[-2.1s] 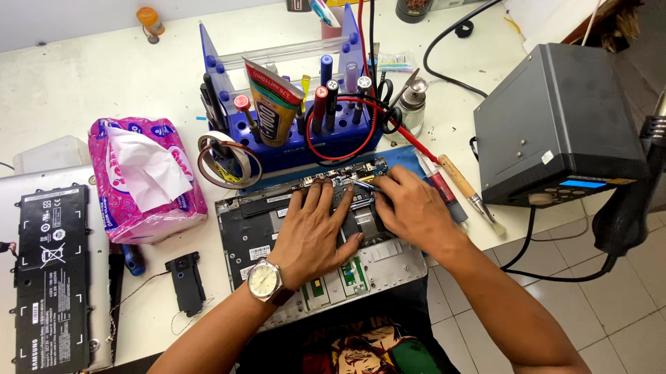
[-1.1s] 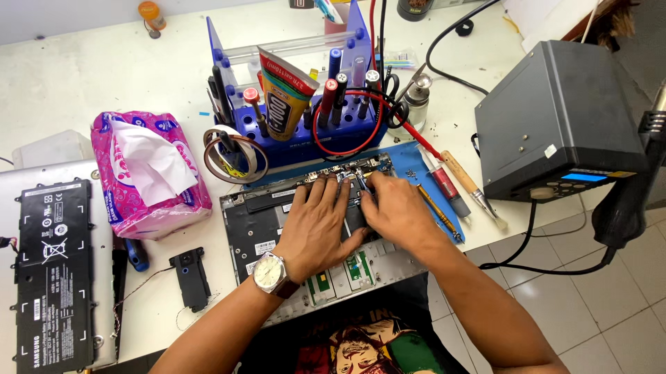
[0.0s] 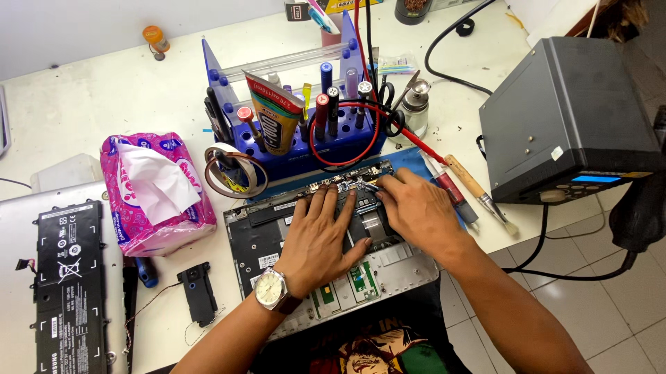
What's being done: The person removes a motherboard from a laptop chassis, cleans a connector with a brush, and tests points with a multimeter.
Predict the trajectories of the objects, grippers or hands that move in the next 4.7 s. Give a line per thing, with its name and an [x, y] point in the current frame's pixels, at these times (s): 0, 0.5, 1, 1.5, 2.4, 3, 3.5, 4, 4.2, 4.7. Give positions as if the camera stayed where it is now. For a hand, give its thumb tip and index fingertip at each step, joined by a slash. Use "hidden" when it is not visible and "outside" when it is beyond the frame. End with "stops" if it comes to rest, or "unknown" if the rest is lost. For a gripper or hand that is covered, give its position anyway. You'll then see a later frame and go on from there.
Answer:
metal tweezers: [368, 187] [390, 188] [391, 187] [386, 186] [385, 181] [395, 204] [376, 225] [384, 216] stops
left hand: [368, 242]/[353, 192] [371, 236]/[361, 198] [398, 239]/[376, 199] [395, 237]/[376, 198] [361, 187]/[365, 177] [360, 187]/[365, 182] [364, 172]/[368, 178] stops
right hand: [382, 194]/[380, 188] [398, 193]/[394, 184] [395, 192]/[394, 183] [393, 184]/[394, 185] [392, 184]/[394, 180] [397, 216]/[402, 202] [383, 231]/[382, 218] [386, 221]/[389, 213] stops

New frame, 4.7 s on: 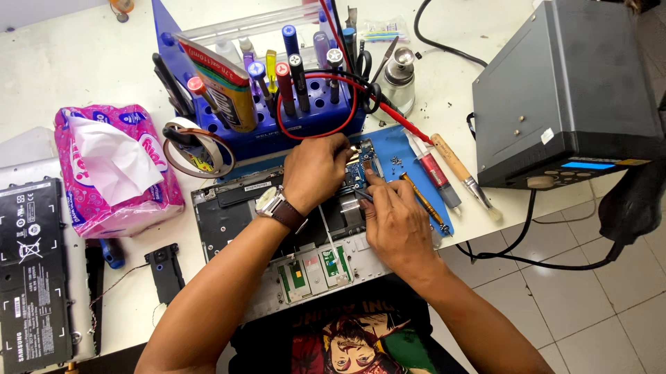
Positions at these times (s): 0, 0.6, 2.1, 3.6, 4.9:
metal tweezers: [362, 194] [366, 193] [360, 189] [365, 196] [295, 196]
left hand: [346, 151]/[349, 154] [348, 161]/[346, 150] [337, 222]/[338, 207] [343, 225]/[332, 172] [294, 246]/[296, 233]
right hand: [360, 199]/[369, 197] [364, 197]/[370, 195] [375, 189]/[378, 187] [374, 193]/[369, 191] [299, 211]/[289, 176]

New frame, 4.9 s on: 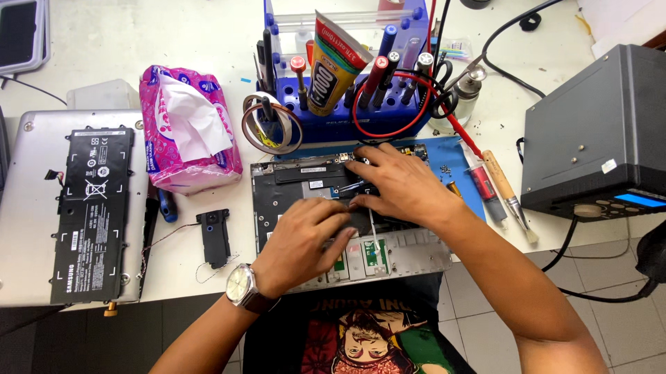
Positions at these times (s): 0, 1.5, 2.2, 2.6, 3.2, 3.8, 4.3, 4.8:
blue laptop motherboard: [338, 177] [342, 181] [353, 189] [368, 180] [372, 200] [372, 203] [365, 206] [344, 213]
metal tweezers: [352, 187] [365, 190] [448, 180] [462, 192] [469, 210] [469, 204] [457, 195] [381, 231]
left hand: [351, 231]/[353, 221] [321, 193]/[310, 170] [301, 213]/[288, 183] [301, 197]/[290, 184] [314, 230]/[315, 179] [318, 230]/[320, 197] [307, 223]/[314, 219] [312, 216]/[316, 217]
right hand: [353, 202]/[348, 168] [361, 200]/[360, 166] [410, 183]/[423, 148] [428, 176]/[442, 156] [442, 174]/[451, 180] [433, 178]/[445, 174] [426, 179]/[435, 168] [365, 202]/[361, 187]

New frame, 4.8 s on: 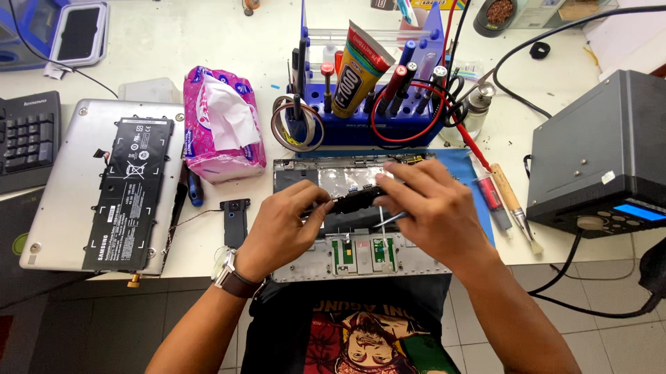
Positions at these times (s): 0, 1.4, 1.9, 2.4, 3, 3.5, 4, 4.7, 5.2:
blue laptop motherboard: [359, 199] [333, 199] [343, 201] [367, 194] [370, 178] [365, 209] [392, 201] [509, 211] [521, 198]
metal tweezers: [391, 220] [364, 200] [363, 233] [407, 196] [457, 185] [386, 203] [421, 200] [523, 236] [508, 227]
left hand: [328, 204]/[331, 205] [320, 196]/[323, 199] [332, 219]/[336, 191] [325, 224]/[332, 178] [321, 210]/[328, 164] [332, 230]/[347, 191] [339, 208]/[331, 165] [437, 225]/[457, 201] [462, 232]/[465, 214]
right hand: [378, 193]/[376, 179] [360, 198]/[356, 194] [365, 212]/[356, 211] [399, 210]/[400, 165] [435, 181]/[438, 145] [383, 244]/[384, 193] [410, 236]/[414, 188] [494, 250]/[527, 219] [490, 229]/[518, 217]

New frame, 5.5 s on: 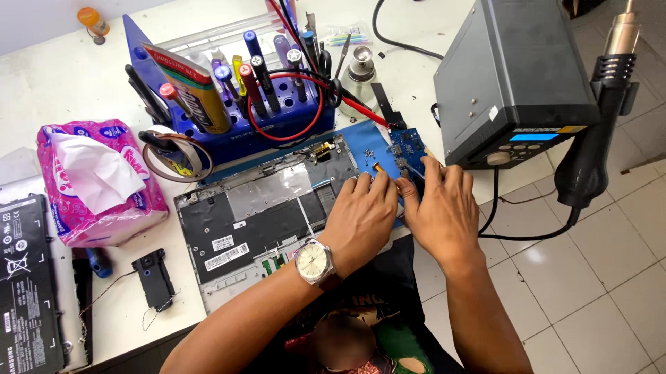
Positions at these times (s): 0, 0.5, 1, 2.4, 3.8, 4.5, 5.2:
open laptop chassis: [281, 220] [281, 220] [281, 220] [281, 220] [281, 220] [286, 227] [285, 248]
metal tweezers: [414, 171] [412, 173] [399, 187] [342, 223] hidden hidden hidden
gold precision screwdriver: [380, 170] [380, 170] [380, 170] [369, 155] [289, 178] [336, 156] [334, 162]
left hand: [385, 204]/[389, 182] [383, 209]/[388, 187] [361, 211]/[356, 190] [348, 200]/[348, 192] [184, 244]/[179, 249] [244, 213]/[192, 199] [241, 220]/[191, 208]
right hand: [402, 180]/[425, 161] [397, 178]/[423, 165] [395, 186]/[392, 175] [376, 166]/[380, 162] [287, 185]/[287, 134] [325, 181]/[340, 142] [316, 182]/[342, 158]

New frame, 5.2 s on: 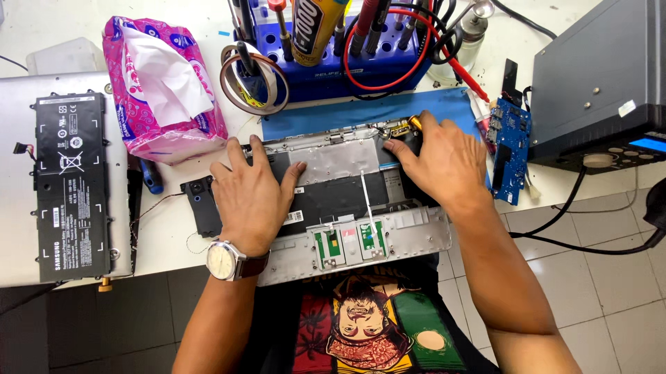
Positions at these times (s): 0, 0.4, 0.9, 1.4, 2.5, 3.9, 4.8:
gold precision screwdriver: [415, 124] [422, 124] [446, 88] [430, 100] [416, 96] [403, 101] [406, 96]
left hand: [303, 164]/[252, 140] [307, 165]/[258, 138] [379, 156]/[383, 122] [377, 158]/[380, 131] [377, 158]/[380, 128] [389, 145]/[372, 133] [378, 148]/[378, 122]
right hand: [391, 142]/[422, 121] [397, 145]/[428, 122] [437, 91]/[425, 80] [414, 101]/[421, 95] [399, 96]/[431, 64] [389, 111]/[392, 68] [404, 97]/[404, 60]

